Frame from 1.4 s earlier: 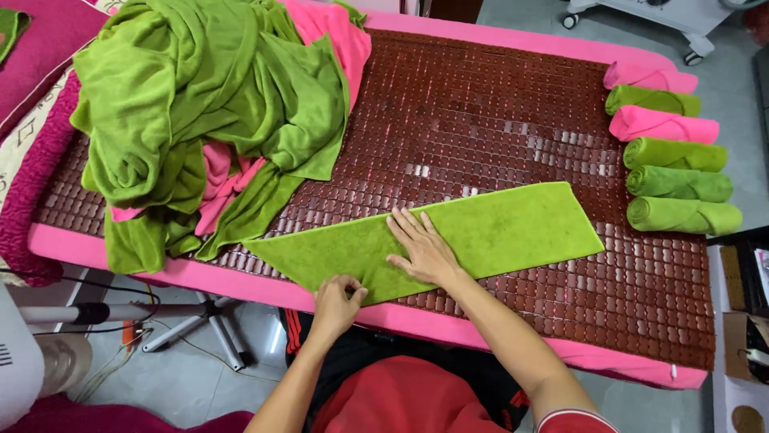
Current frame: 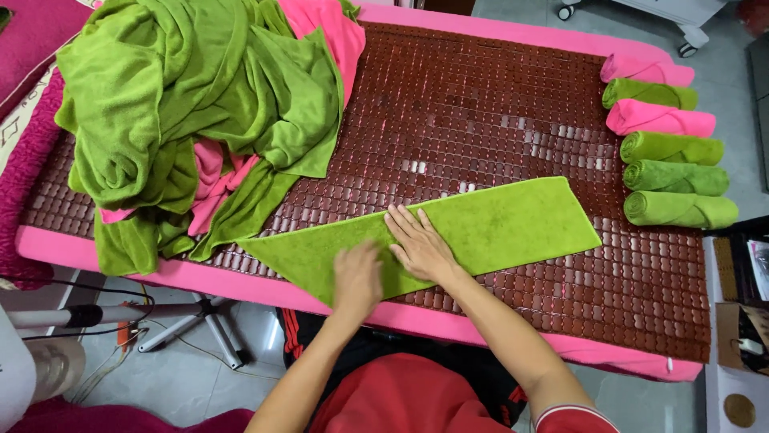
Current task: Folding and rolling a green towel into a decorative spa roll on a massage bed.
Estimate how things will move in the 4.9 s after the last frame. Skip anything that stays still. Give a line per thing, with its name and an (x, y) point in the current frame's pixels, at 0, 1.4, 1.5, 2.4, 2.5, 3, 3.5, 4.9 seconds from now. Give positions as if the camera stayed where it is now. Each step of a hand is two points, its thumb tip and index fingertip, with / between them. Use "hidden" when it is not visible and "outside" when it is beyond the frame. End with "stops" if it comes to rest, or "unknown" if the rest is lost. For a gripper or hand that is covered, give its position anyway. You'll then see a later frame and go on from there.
green towel: (440, 236) (428, 245) (427, 245) (485, 307) (478, 302) (477, 240) stops
left hand: (377, 266)/(377, 256) (358, 313)/(360, 308) (355, 313)/(362, 304) (327, 272)/(335, 261) (342, 242)/(348, 232) (431, 231)/(428, 203) (428, 260)/(430, 213) (457, 252)/(431, 198)
right hand: (390, 249)/(383, 218) (570, 249)/(563, 236) (573, 250)/(567, 233) (678, 320)/(681, 313) (701, 307)/(708, 295) (629, 265)/(651, 250) (637, 277)/(648, 261) (520, 234)/(544, 211)

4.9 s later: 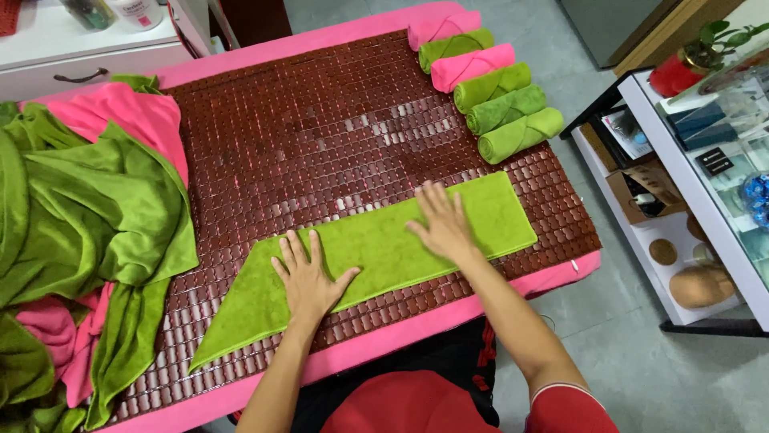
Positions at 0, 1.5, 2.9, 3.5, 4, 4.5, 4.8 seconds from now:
green towel: (375, 253) (375, 253) (375, 253) (370, 258) (346, 268) (338, 267) (335, 268)
left hand: (360, 270)/(314, 232) (267, 305)/(257, 279) (328, 273)/(288, 240) stops
right hand: (408, 222)/(420, 191) (316, 283)/(316, 241) (489, 208)/(512, 190) (505, 213)/(521, 211) (437, 226)/(434, 216) (381, 255)/(379, 247) (376, 255)/(377, 247)

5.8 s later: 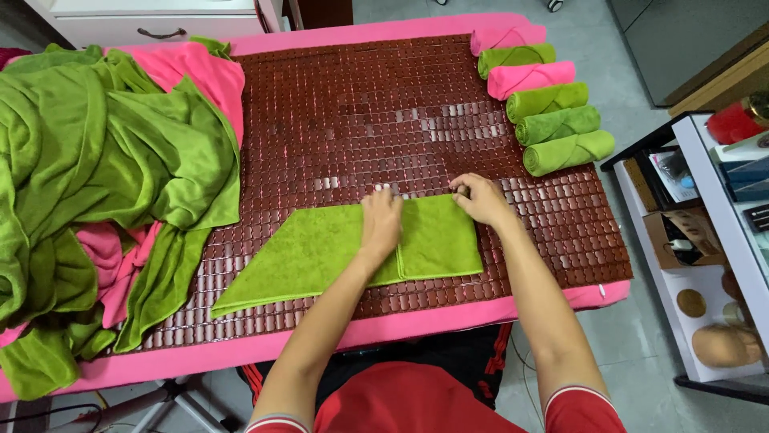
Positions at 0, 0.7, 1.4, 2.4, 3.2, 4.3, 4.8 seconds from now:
green towel: (363, 245) (362, 246) (362, 246) (367, 245) (400, 185) (395, 199) (396, 194)
left hand: (398, 213)/(400, 210) (440, 264)/(419, 211) (353, 268)/(317, 239) (307, 215)/(307, 213) (407, 145)/(421, 133) (374, 302)/(376, 289) (369, 281)/(372, 275)
right hand: (455, 199)/(449, 187) (427, 228)/(446, 198) (399, 256)/(427, 205) (466, 235)/(478, 224) (424, 296)/(427, 271) (443, 291)/(436, 280) (443, 273)/(437, 272)

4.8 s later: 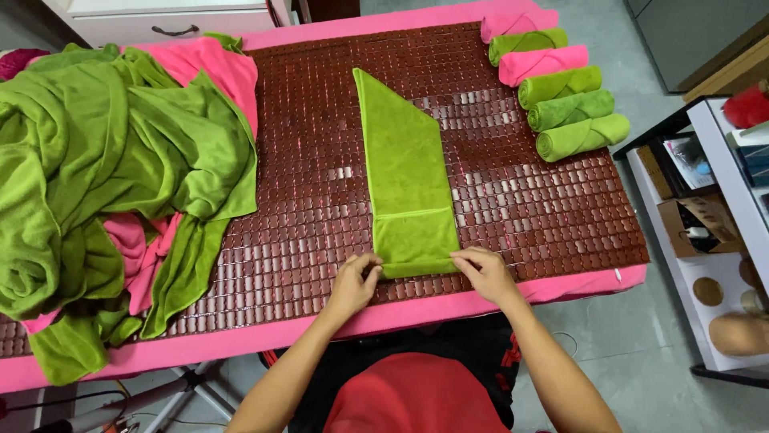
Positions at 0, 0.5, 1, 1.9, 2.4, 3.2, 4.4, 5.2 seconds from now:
green towel: (406, 183) (406, 182) (405, 182) (406, 182) (406, 179) (406, 195) (409, 201) (407, 203)
left hand: (380, 269)/(383, 264) (386, 281)/(393, 273) (383, 264)/(388, 258) (394, 269)/(396, 247) (387, 254)/(392, 242) (388, 254)/(388, 248) (377, 275)/(386, 255) (435, 241)/(454, 214)
right hand: (455, 261)/(448, 260) (444, 268)/(443, 261) (447, 255)/(444, 252) (412, 245)/(420, 247) (407, 252)/(410, 243) (407, 257)/(415, 248) (397, 277)/(398, 256) (391, 267)/(401, 258)

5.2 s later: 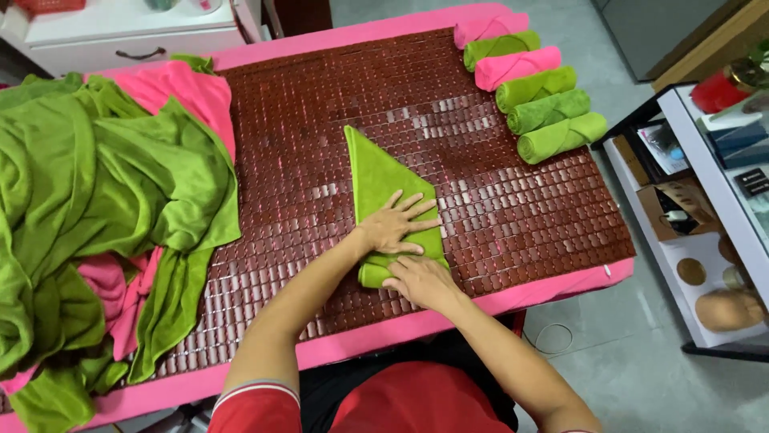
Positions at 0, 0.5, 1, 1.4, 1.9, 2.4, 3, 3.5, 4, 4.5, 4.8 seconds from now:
green towel: (394, 216) (395, 220) (394, 222) (388, 212) (388, 206) (381, 230) (380, 223) (379, 217) (371, 214) (371, 204) (366, 192)
left hand: (426, 253)/(442, 224) (388, 298)/(392, 262) (377, 274)/(381, 261) (372, 267)/(369, 242) (375, 256)/(375, 231) (377, 287)/(374, 253) (369, 263)/(356, 234) (366, 251)/(359, 222) (365, 246)/(354, 217) (358, 216)/(345, 199) (354, 216)/(351, 230)
right hand: (384, 284)/(393, 272) (383, 276)/(391, 273) (385, 287)/(392, 267) (381, 253)/(390, 244) (383, 253)/(386, 233) (383, 260)/(390, 254) (374, 237)/(387, 237) (367, 250)/(380, 223) (361, 209)/(378, 217) (370, 239)/(368, 207) (363, 208)/(364, 188)

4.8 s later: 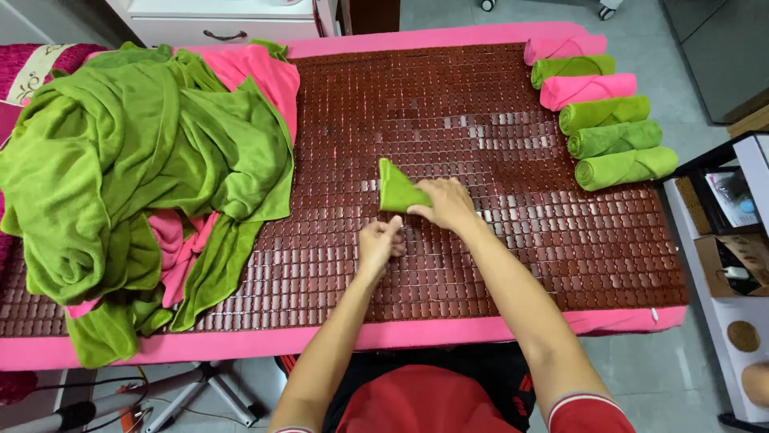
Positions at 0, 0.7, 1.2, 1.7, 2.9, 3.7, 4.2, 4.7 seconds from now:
green towel: (416, 196) (382, 279) (378, 266) (378, 268) (374, 271) (373, 270) (374, 269) (378, 248)
left hand: (400, 217)/(394, 230) (399, 272)/(411, 236) (399, 258)/(414, 239) (404, 265)/(409, 255) (401, 265)/(404, 262) (397, 281)/(403, 236) (405, 278)/(393, 238) (403, 238)/(380, 217)
right hand: (410, 211)/(414, 192) (425, 260)/(425, 239) (420, 287)/(408, 261) (417, 272)/(407, 270) (411, 259)/(410, 253) (401, 258)/(406, 256) (400, 257)/(404, 263) (389, 275)/(413, 231)

